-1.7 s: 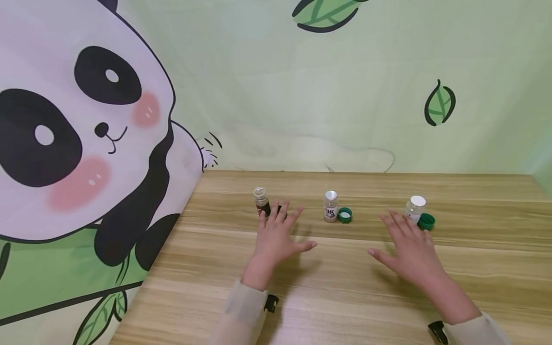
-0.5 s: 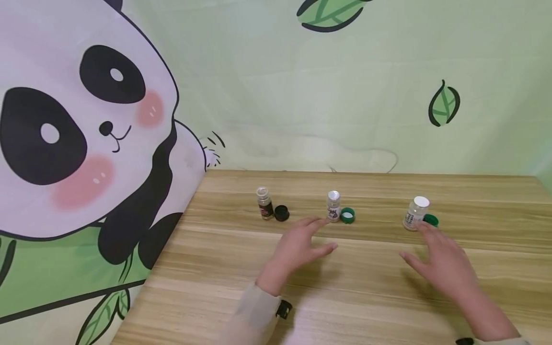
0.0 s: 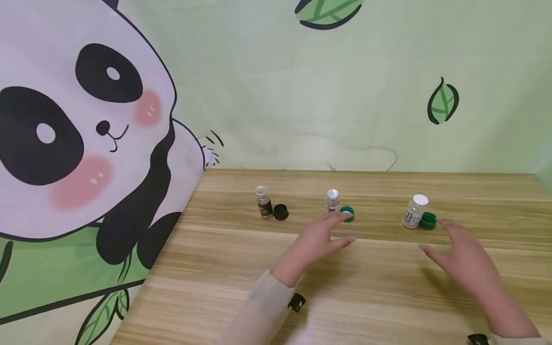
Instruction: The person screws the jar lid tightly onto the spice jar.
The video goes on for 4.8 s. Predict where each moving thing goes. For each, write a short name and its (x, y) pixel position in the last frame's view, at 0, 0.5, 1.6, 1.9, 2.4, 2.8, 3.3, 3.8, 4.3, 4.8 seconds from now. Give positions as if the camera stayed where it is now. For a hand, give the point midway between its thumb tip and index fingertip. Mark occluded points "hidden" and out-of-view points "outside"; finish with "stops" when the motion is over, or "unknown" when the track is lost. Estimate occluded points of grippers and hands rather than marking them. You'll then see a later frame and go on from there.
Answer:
left hand: (344, 222) (366, 215) (394, 206) (399, 204) stops
right hand: (413, 227) (425, 221) (422, 215) (420, 215) (421, 214) (420, 215) (419, 216) stops

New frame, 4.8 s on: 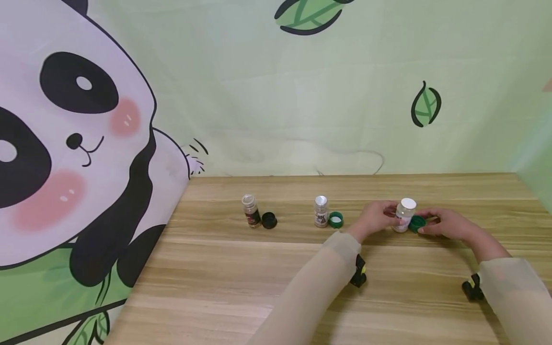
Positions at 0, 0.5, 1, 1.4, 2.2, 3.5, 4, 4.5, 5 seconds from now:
green jar lid: (417, 223) (417, 223) (418, 223) (420, 220) (432, 210) (426, 207) (425, 204) (425, 201) (418, 198)
right hand: (403, 218) (403, 218) (405, 218) (407, 216) (417, 207) (410, 203) (409, 201) (404, 198) (400, 194)

